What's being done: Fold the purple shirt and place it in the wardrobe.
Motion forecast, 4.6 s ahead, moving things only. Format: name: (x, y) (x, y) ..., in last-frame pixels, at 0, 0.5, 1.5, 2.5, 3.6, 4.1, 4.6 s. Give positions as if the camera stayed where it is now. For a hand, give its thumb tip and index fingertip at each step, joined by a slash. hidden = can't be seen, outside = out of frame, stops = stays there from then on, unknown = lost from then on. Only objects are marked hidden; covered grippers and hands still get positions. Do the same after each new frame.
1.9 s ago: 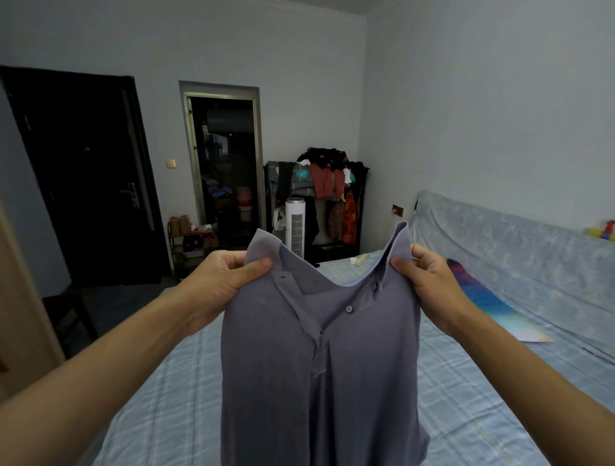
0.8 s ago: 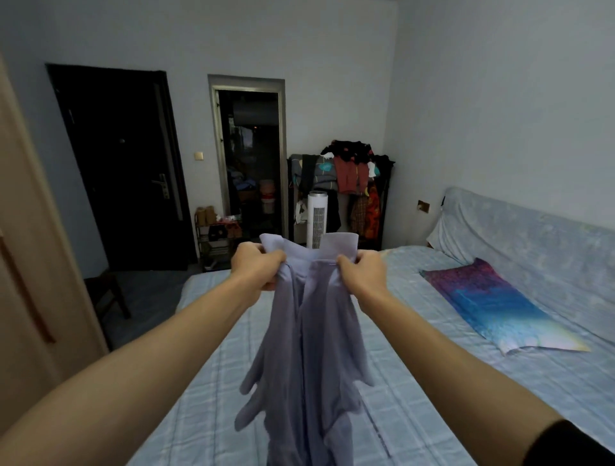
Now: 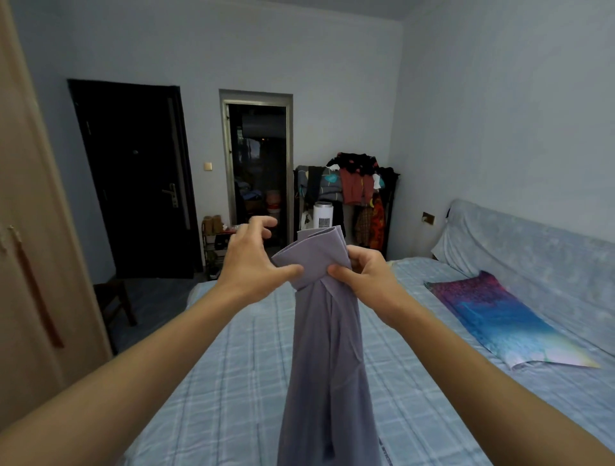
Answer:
purple collared shirt: (327, 360) (334, 357) (268, 336) (280, 357) (292, 359) (307, 286) (307, 333)
left hand: (303, 268)/(280, 225) (315, 253)/(317, 237) (222, 207)/(227, 192) (225, 228)/(227, 214) (240, 255)/(242, 249) (260, 212)/(259, 209) (240, 324)/(245, 321)
right hand: (328, 266)/(322, 259) (336, 263)/(330, 245) (332, 311)/(333, 318) (356, 334)/(359, 338) (365, 334)/(363, 333) (367, 256)/(363, 252) (377, 346)/(373, 343)

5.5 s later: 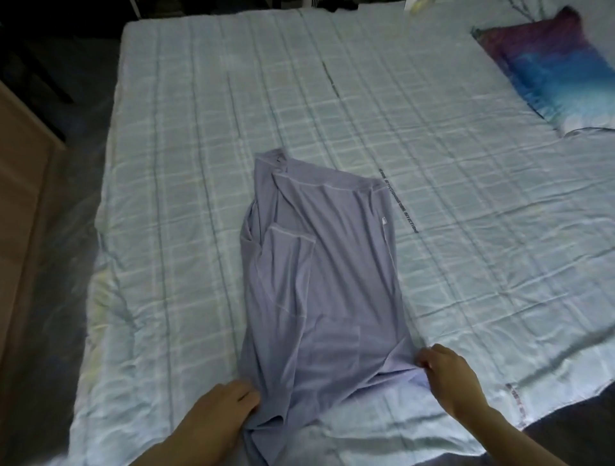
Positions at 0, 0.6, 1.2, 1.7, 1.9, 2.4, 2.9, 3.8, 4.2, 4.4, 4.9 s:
purple collared shirt: (325, 293) (318, 285) (314, 294) (322, 292) (324, 284) (330, 287) (331, 295) (326, 300) (340, 297) stops
left hand: outside/(249, 437) (275, 317)/(278, 317) (255, 309)/(260, 311) (272, 311)/(277, 310) (307, 326)/(306, 313) (360, 396)/(360, 368) (301, 457)/(306, 401) (250, 463)/(258, 446) (305, 318)/(308, 319) (297, 263)/(298, 264) (296, 211)/(296, 207)
right hand: (437, 371)/(421, 370) (331, 282)/(337, 274) (303, 244)/(314, 241) (360, 253)/(364, 257) (411, 271)/(412, 273) (449, 332)/(450, 332) (462, 342)/(462, 339) (447, 371)/(453, 372) (393, 285)/(394, 283) (361, 239)/(360, 237) (317, 201)/(316, 177)

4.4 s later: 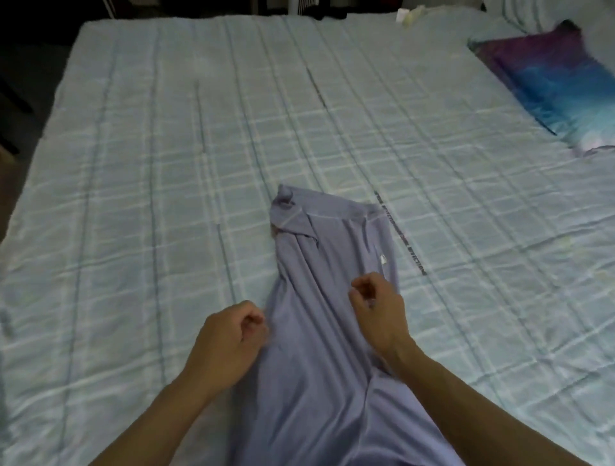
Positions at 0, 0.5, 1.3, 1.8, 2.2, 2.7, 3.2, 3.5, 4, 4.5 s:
purple collared shirt: (327, 341) (327, 341) (345, 324) (337, 328) (339, 327) (335, 342) (335, 342) (335, 342) (342, 333) (343, 362)
left hand: (262, 329)/(263, 331) (266, 247)/(267, 242) (305, 225)/(309, 220) (333, 235)/(333, 216) (332, 241)/(330, 222) (313, 240)/(306, 213) (260, 450)/(282, 405) outside outside outside
right hand: (354, 290)/(353, 287) (295, 234)/(295, 203) (390, 194)/(399, 196) (386, 224)/(393, 202) (391, 218)/(394, 199) (364, 252)/(374, 226) (355, 412)/(352, 361) (361, 433)/(361, 390) outside outside

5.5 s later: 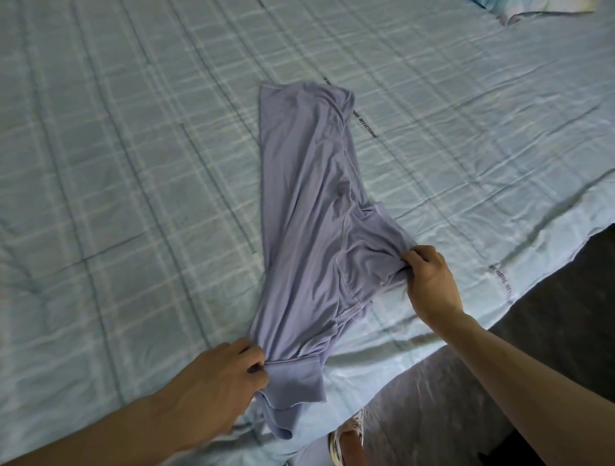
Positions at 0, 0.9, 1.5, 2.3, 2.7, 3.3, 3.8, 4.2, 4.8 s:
purple collared shirt: (312, 240) (306, 221) (311, 179) (309, 147) (310, 142) (307, 134) (308, 138) (306, 132) (311, 152)
left hand: (233, 414)/(245, 407) (253, 345)/(254, 346) (305, 156)/(284, 113) (288, 81)/(282, 77) (285, 129)/(274, 132) (273, 138)/(269, 144) (287, 204)/(290, 175) (276, 180)/(283, 175) (275, 157)/(272, 157)
right hand: (415, 271)/(407, 260) (300, 308)/(291, 289) (337, 166)/(350, 171) (324, 79)/(323, 72) (331, 138)/(341, 138) (338, 150)/(347, 149) (321, 206)/(321, 171) (334, 174)/(324, 167) (336, 147)/(343, 140)

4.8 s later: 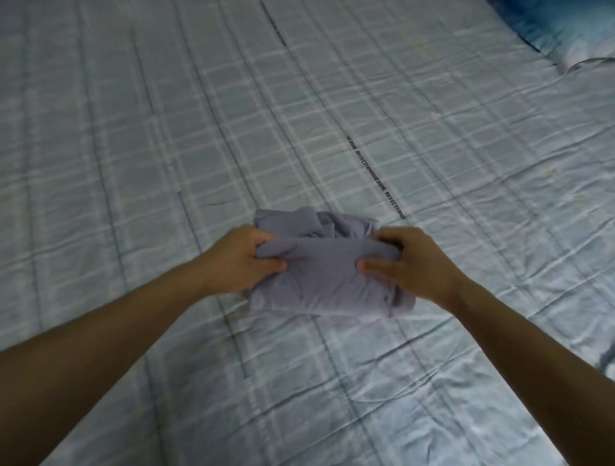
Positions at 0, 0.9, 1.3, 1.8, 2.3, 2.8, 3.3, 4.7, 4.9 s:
purple collared shirt: (325, 267) (313, 251) (311, 250) (314, 249) (310, 245) (253, 152) hidden hidden hidden
left hand: (280, 266)/(275, 270) (307, 257)/(305, 224) (301, 253)/(288, 215) (295, 299)/(302, 254) (277, 267)/(288, 250) (112, 149)/(147, 87) unknown
right hand: (357, 266)/(367, 258) (318, 253)/(322, 222) (324, 247)/(336, 213) (323, 285)/(324, 246) (343, 267)/(329, 245) (341, 149)/(307, 90) unknown

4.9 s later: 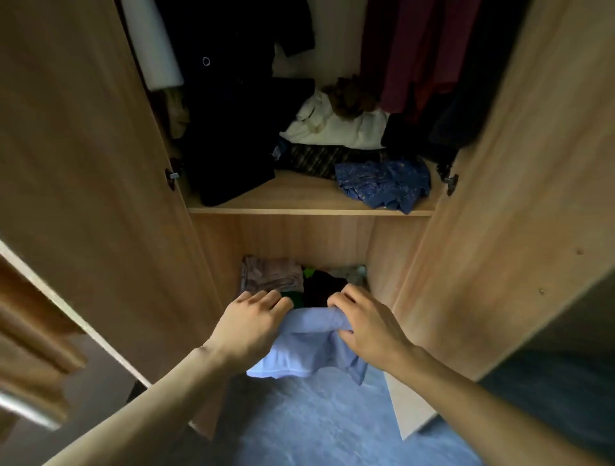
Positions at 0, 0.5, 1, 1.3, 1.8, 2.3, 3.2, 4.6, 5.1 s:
purple collared shirt: (309, 341) (292, 282) (284, 278) (280, 286) (279, 299) (284, 282) (281, 308) stops
left hand: (260, 342)/(279, 318) (258, 287)/(271, 269) (262, 288)/(272, 272) (261, 287)/(267, 280) (267, 293)/(269, 292) (268, 281)/(272, 277) (283, 314)/(281, 302) (269, 264)/(264, 250) (261, 248)/(254, 234)
right hand: (346, 326)/(334, 307) (320, 273)/(312, 261) (305, 271)/(298, 260) (292, 282)/(287, 273) (291, 293)/(288, 288) (296, 280)/(292, 275) (282, 315)/(283, 302) (283, 261)/(287, 244) (293, 251)/(299, 221)

